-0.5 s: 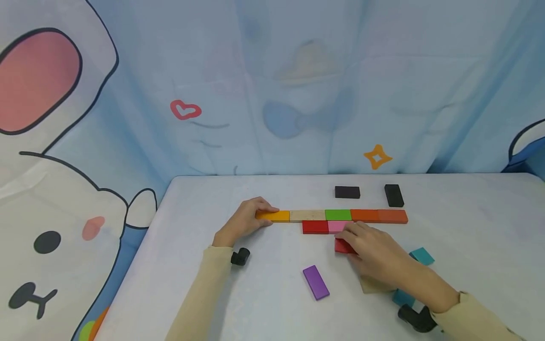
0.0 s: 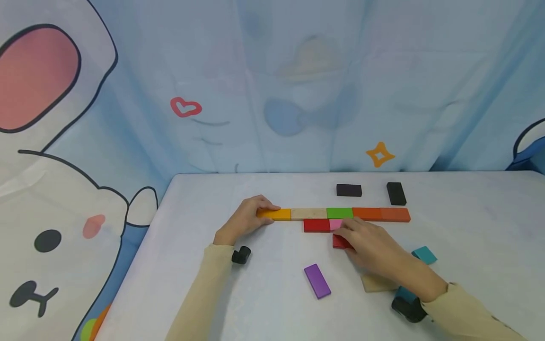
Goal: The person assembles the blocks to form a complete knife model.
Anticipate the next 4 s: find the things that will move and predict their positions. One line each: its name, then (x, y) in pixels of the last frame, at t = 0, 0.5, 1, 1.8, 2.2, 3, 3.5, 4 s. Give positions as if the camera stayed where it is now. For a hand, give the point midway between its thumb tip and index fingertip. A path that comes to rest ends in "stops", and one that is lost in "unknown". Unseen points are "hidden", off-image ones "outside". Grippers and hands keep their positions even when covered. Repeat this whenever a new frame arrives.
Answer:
purple rectangular block: (318, 281) (318, 281) (318, 281) (318, 281) (317, 282) (318, 280) (314, 275) (311, 240)
right hand: (353, 239) (352, 238) (352, 237) (339, 250) (323, 275) (327, 279) (321, 273) (319, 240)

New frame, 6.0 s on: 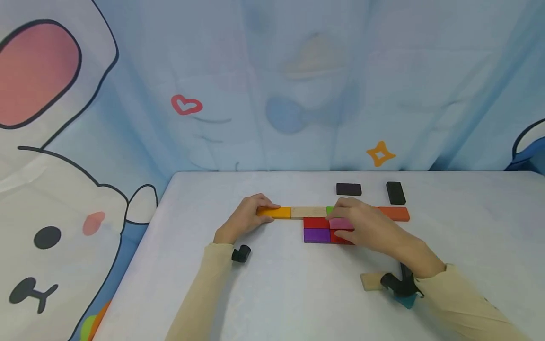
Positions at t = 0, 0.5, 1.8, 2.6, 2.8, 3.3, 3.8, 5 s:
natural wood block: (375, 281) (375, 281) (377, 282) (359, 268) (340, 257) (315, 252) (316, 253) (315, 249)
right hand: (344, 228) (358, 239) (378, 283) (361, 267) (345, 256) (324, 250) (323, 251) (329, 247)

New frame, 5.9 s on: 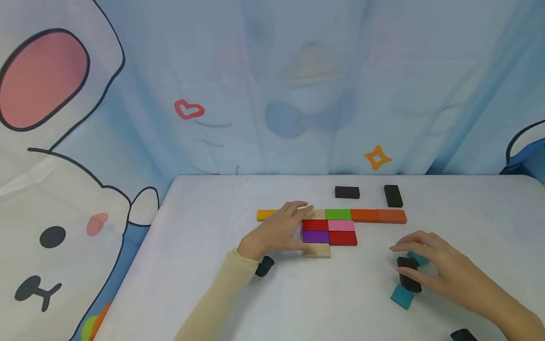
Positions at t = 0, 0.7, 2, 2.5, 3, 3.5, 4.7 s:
long dark brown block: (410, 274) (410, 276) (404, 266) (368, 245) (347, 251) stops
left hand: (327, 226) (335, 234) stops
right hand: (404, 263) (413, 279) (411, 268) (376, 248) (356, 252) (353, 252) (359, 251)

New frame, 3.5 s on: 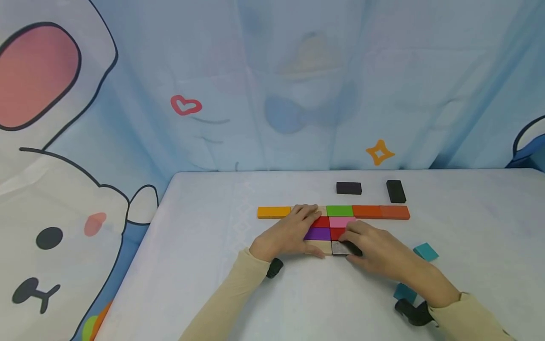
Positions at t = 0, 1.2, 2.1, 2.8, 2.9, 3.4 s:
left hand: (337, 231) (337, 231) (360, 234) stops
right hand: (355, 250) (361, 248) (430, 255) (417, 233) (410, 219) (361, 187)

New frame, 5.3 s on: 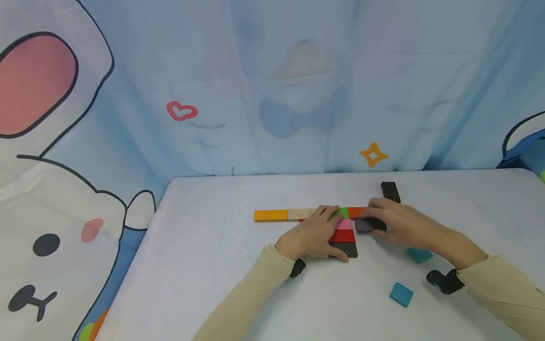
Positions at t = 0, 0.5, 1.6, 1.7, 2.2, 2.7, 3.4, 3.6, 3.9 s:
right hand: (379, 226) (384, 227) (374, 225) (373, 222) (370, 220) (385, 220) (394, 192) (395, 189) (398, 188)

